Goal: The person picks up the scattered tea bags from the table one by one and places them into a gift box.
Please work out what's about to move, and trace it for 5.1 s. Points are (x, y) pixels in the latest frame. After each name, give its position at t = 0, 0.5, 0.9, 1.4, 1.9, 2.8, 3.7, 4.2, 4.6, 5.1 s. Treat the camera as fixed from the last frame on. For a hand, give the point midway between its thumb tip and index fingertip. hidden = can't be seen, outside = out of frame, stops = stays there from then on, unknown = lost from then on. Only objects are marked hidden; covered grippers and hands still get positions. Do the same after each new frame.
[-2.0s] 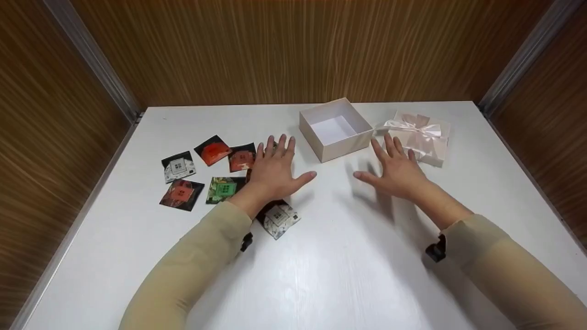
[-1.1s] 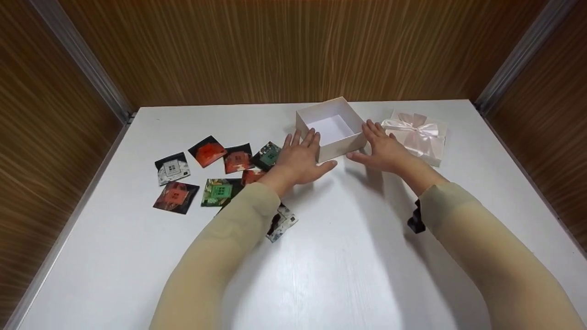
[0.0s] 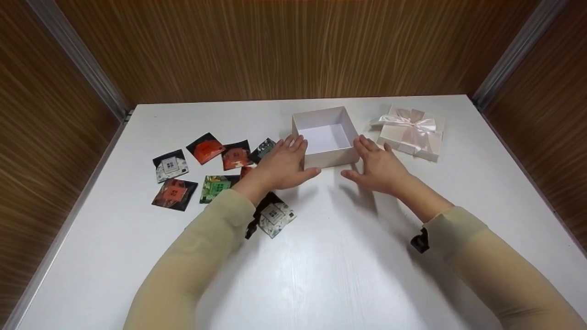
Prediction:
open pale pink gift box: (327, 137) (325, 146) (326, 156) (328, 169) (330, 179) (329, 187) stops
left hand: (318, 153) (315, 162) (314, 174) (314, 189) (313, 200) unknown
right hand: (354, 154) (355, 165) (356, 178) (359, 197) (361, 212) (364, 221) (357, 179) stops

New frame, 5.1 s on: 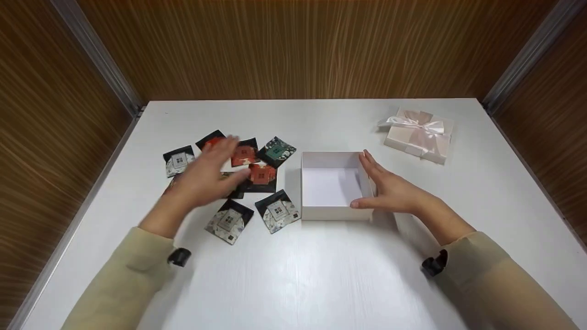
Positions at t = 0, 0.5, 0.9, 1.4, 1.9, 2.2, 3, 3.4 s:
dark red and black tea bag: (172, 184) (172, 184) (172, 184) (186, 187) (187, 186) (190, 184) (195, 164) (224, 139)
left hand: (245, 151) (185, 159) (183, 176) (185, 181) (188, 181) (189, 180) (194, 161) (228, 142)

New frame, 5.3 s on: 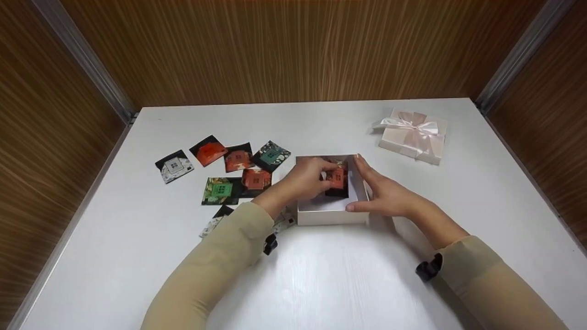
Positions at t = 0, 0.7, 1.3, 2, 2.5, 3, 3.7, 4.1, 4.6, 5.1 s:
left hand: (342, 173) (342, 182) (343, 181) (338, 169) (264, 127) (191, 137) (170, 155) (171, 158) (172, 161) (173, 164)

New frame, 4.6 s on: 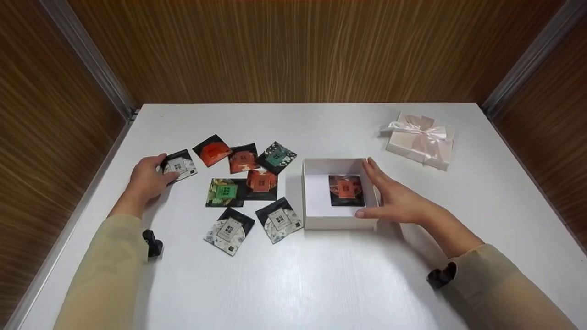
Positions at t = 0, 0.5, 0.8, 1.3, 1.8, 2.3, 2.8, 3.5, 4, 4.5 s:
white and black tea bag: (178, 166) (179, 169) (178, 171) (177, 164) (231, 146) (297, 151) (325, 167) (339, 176) (344, 181) (347, 187)
left hand: (175, 161) (176, 164) (175, 165) (176, 155) (230, 140) (297, 144) (327, 159) (342, 168) (347, 173) (351, 180)

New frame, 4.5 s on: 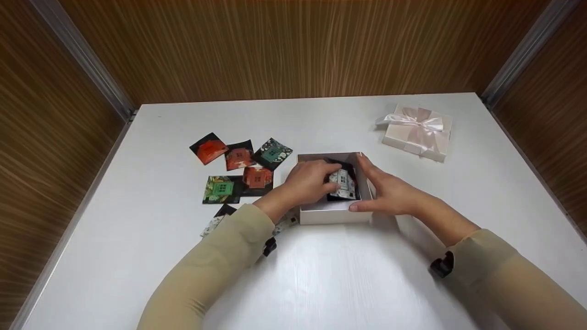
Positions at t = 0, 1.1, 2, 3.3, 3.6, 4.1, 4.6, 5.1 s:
bright orange-red and black tea bag: (209, 148) (209, 148) (209, 148) (210, 147) (210, 148) (208, 150) (204, 151) (196, 137)
left hand: (346, 174) (345, 166) (219, 130) (208, 143) (208, 145) (209, 147) (205, 146) (203, 137)

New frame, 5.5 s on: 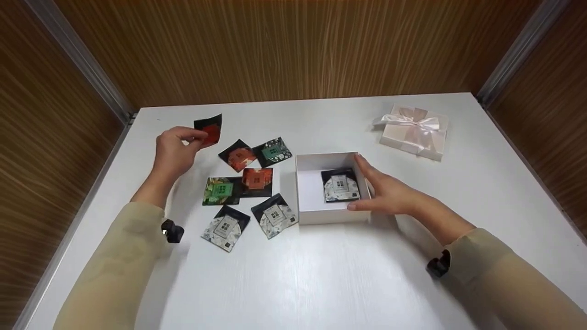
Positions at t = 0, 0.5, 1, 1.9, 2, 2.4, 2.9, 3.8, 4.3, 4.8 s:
bright orange-red and black tea bag: (207, 131) (235, 125) (272, 137) (330, 170) (333, 171) (335, 177) (339, 181) stops
left hand: (209, 137) (238, 127) (274, 139) (332, 169) (334, 170) (338, 174) (342, 179) (344, 182) (344, 182) (340, 165)

